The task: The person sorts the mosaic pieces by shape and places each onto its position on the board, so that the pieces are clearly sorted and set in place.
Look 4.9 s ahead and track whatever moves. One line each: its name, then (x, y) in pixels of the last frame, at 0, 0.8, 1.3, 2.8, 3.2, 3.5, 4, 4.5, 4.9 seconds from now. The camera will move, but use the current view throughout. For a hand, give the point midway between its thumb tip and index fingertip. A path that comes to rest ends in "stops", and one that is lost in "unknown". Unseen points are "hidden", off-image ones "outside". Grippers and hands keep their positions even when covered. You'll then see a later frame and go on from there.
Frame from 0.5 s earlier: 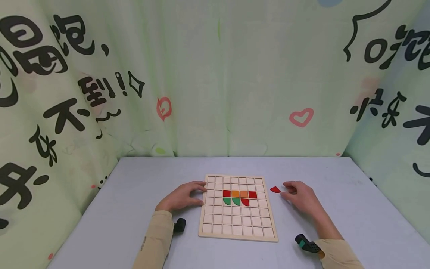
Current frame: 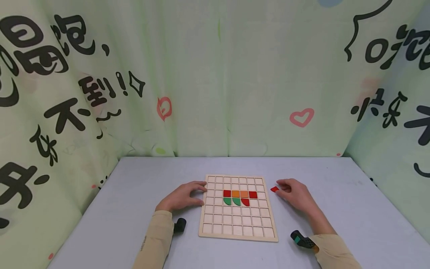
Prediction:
red quarter-circle mosaic piece: (275, 189) (272, 191) (273, 192) (254, 199) stops
right hand: (281, 186) (278, 189) (278, 190) (259, 198) stops

